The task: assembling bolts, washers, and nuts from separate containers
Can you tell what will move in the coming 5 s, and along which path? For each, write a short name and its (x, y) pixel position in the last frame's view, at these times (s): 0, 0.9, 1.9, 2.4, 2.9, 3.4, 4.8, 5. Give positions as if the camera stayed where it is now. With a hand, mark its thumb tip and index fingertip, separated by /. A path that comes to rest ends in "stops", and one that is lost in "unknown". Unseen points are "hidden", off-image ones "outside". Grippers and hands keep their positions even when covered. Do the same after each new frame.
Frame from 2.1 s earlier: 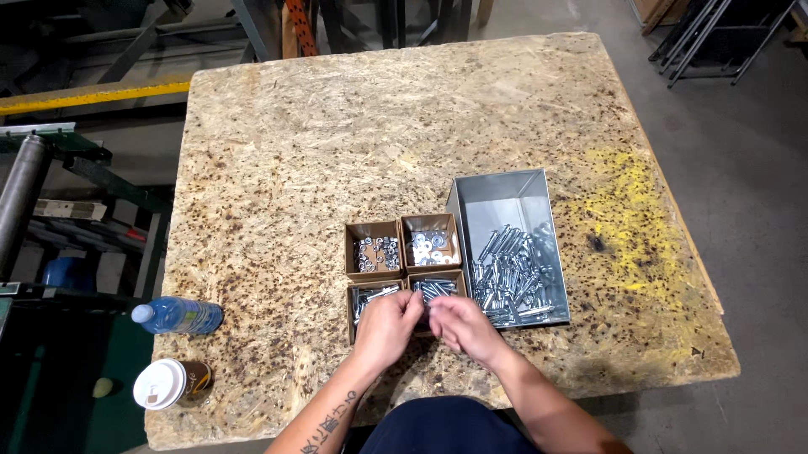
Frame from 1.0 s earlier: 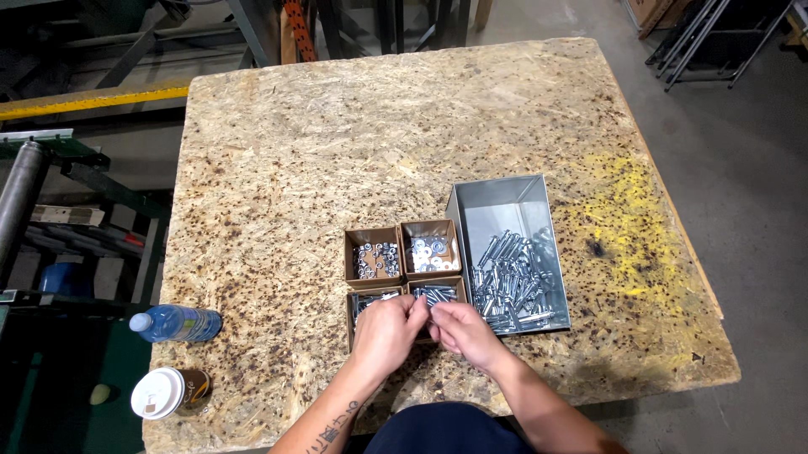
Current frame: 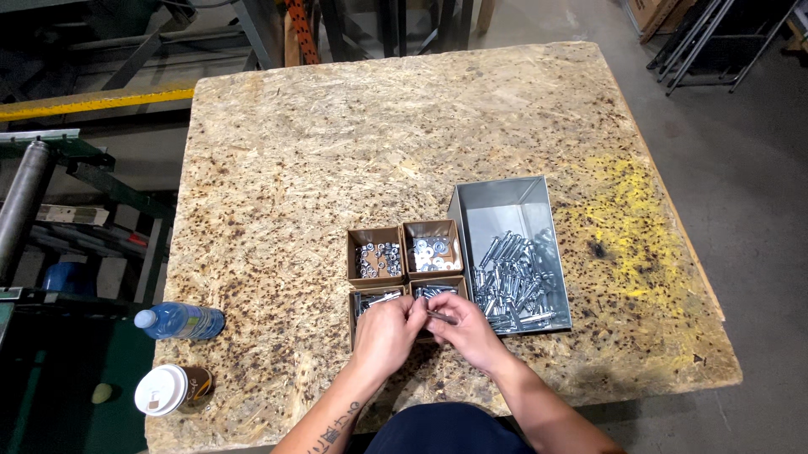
left hand: (420, 301)/(419, 330) (442, 285)/(428, 304) (392, 302)/(380, 316) (399, 298)/(403, 275) (394, 297)/(403, 308) (395, 301)/(401, 293) (374, 324)/(378, 356) (387, 326)/(390, 351)
right hand: (425, 324)/(424, 317) (438, 307)/(438, 300) (443, 302)/(438, 285) (491, 255)/(500, 248) (473, 262)/(487, 250) (483, 243)/(484, 250) (410, 344)/(402, 334) (419, 343)/(410, 335)

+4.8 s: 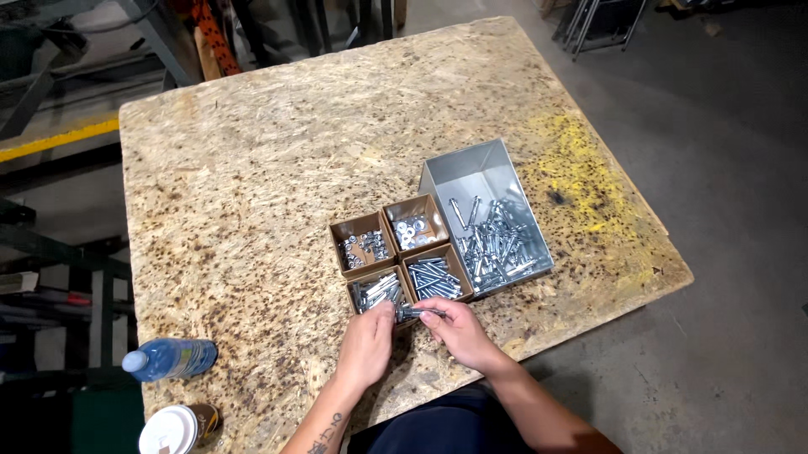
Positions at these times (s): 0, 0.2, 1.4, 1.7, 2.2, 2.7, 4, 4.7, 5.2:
silver bolt with sleeve: (417, 311) (427, 312) (469, 293) (466, 287) (445, 290) (436, 288) (436, 286) (439, 277) (432, 283)
left hand: (386, 304)/(396, 335) (400, 303)/(407, 326) (451, 291)/(462, 311) (444, 287)/(454, 308) (419, 287)/(419, 313) (411, 284)/(415, 314) (415, 287)/(414, 311) (426, 280)/(418, 294) (411, 277)/(411, 311)
right hand: (423, 316)/(412, 310) (431, 312)/(420, 308) (468, 300)/(460, 292) (461, 299)/(455, 288) (438, 300)/(430, 285) (430, 301)/(423, 283) (432, 296)/(424, 277) (431, 283)/(423, 277) (425, 293)/(422, 281)

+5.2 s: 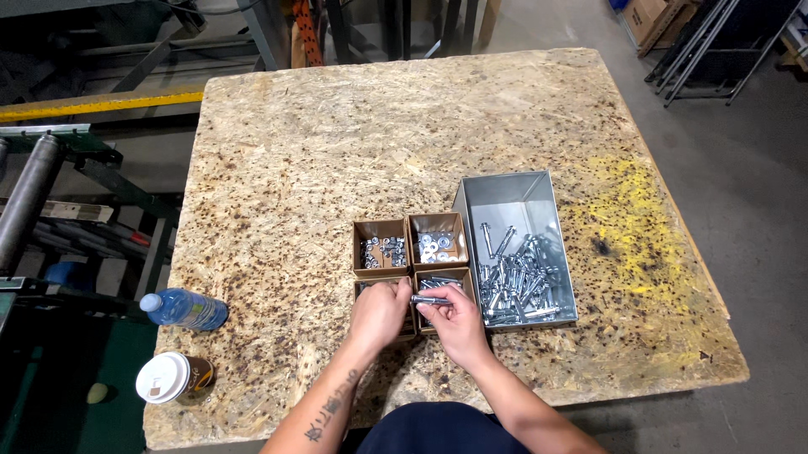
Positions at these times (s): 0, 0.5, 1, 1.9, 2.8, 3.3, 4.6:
silver bolt with sleeve: (431, 300) (431, 301) (433, 299) (458, 288) (446, 298) hidden hidden
silver bolt with sleeve: (487, 240) (487, 240) (487, 240) (487, 240) (487, 240) (484, 237) (423, 311)
left hand: (411, 288)/(404, 323) (424, 295)/(413, 325) (411, 277)/(406, 304) (457, 284)/(440, 301) (375, 308)/(375, 318) (399, 316)/(393, 316) (400, 301)/(394, 332)
right hand: (420, 308)/(420, 295) (433, 301)/(426, 298) (435, 304)/(429, 300) (460, 289)/(446, 296) (458, 298)/(457, 301) (478, 247)/(493, 245) (431, 316)/(423, 305)

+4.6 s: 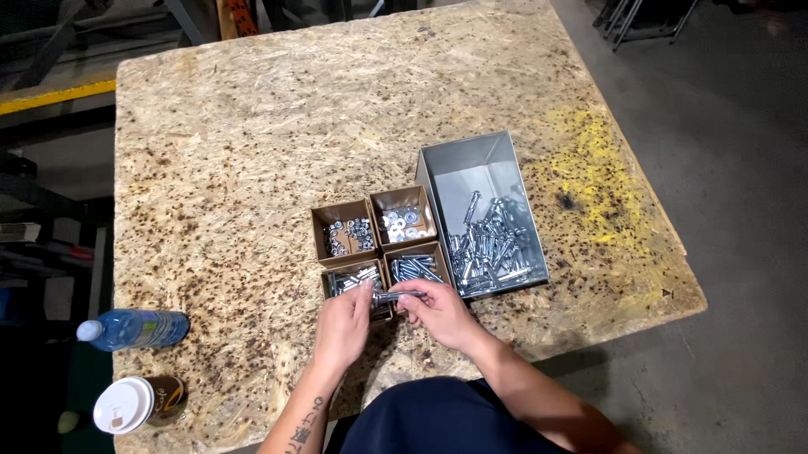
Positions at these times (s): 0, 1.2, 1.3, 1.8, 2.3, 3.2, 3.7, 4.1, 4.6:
silver bolt with sleeve: (396, 295) (396, 296) (402, 290) (410, 300) (411, 289) (419, 273) (430, 271) (418, 263) hidden
left hand: (370, 288)/(369, 320) (375, 285)/(374, 315) (373, 285)/(374, 316) (388, 286)/(378, 313) (382, 280)/(382, 306) (414, 254)/(411, 259) (429, 248)/(416, 263) (350, 277)/(350, 304) (362, 306)/(359, 303)
right hand: (405, 299)/(395, 288) (403, 288)/(389, 294) (399, 301)/(394, 288) (392, 310)/(392, 298) (397, 298)/(395, 291) (422, 277)/(420, 292) (437, 273)/(426, 285) (419, 268)/(416, 262) (466, 214)/(471, 207)

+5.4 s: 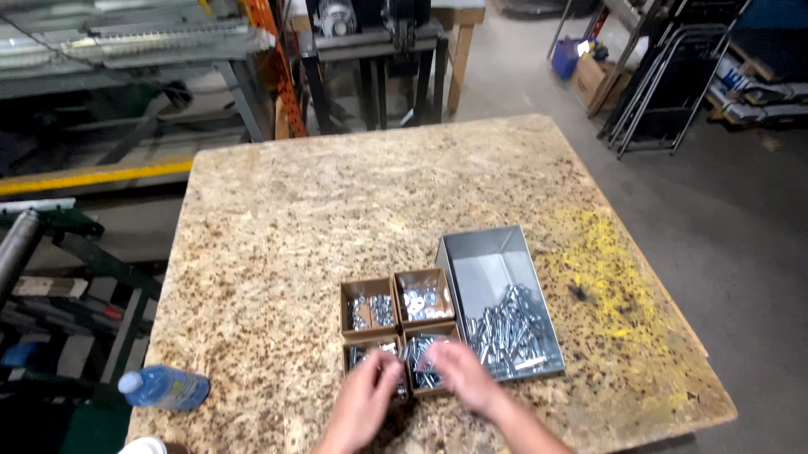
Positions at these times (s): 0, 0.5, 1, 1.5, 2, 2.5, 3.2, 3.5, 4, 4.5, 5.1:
silver bolt with sleeve: (425, 362) (412, 367) (407, 360) (415, 364) (418, 362) (420, 366) (421, 370) (422, 370) (420, 369) (426, 368) (429, 368)
left hand: (398, 367)/(403, 368) (396, 362)/(389, 377) (384, 349)/(387, 366) (393, 351)/(394, 373) (395, 352)/(395, 376) (397, 356)/(396, 379) (401, 358)/(400, 379) stops
right hand: (427, 348)/(420, 371) (415, 365)/(412, 378) (416, 359)/(413, 362) (426, 355)/(420, 376) (428, 351)/(429, 371) (427, 358)/(424, 373) (424, 361)/(435, 386) (426, 358)/(430, 383) (421, 367)/(423, 382) (416, 372)/(414, 379) (415, 380)/(417, 368)

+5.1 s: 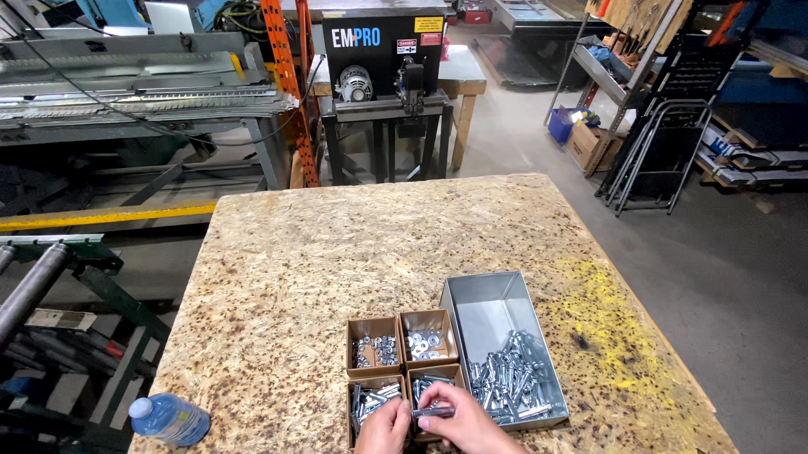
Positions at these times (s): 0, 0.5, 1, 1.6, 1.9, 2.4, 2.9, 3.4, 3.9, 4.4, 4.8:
silver bolt with sleeve: (433, 411) (432, 413) (433, 414) (434, 415) (431, 418) (425, 410) (428, 401) (431, 393) (433, 384) (459, 388) (458, 376)
left hand: (407, 403)/(401, 425) (407, 396)/(409, 414) (410, 397)/(413, 419) (415, 400)/(398, 423) (412, 396)/(408, 424) (414, 396)/(405, 418) (411, 399)/(407, 428) (413, 398)/(408, 425) (425, 354)/(417, 361) (456, 350)/(448, 391) (444, 331)/(425, 328)
right hand: (418, 422)/(420, 409) (416, 419)/(416, 414) (415, 421)/(415, 412) (415, 421)/(415, 412) (413, 421)/(415, 414) (414, 423)/(413, 409) (415, 417)/(409, 421) (419, 417)/(413, 419) (431, 387)/(424, 394) (443, 385)/(438, 378) (449, 373)/(450, 379)

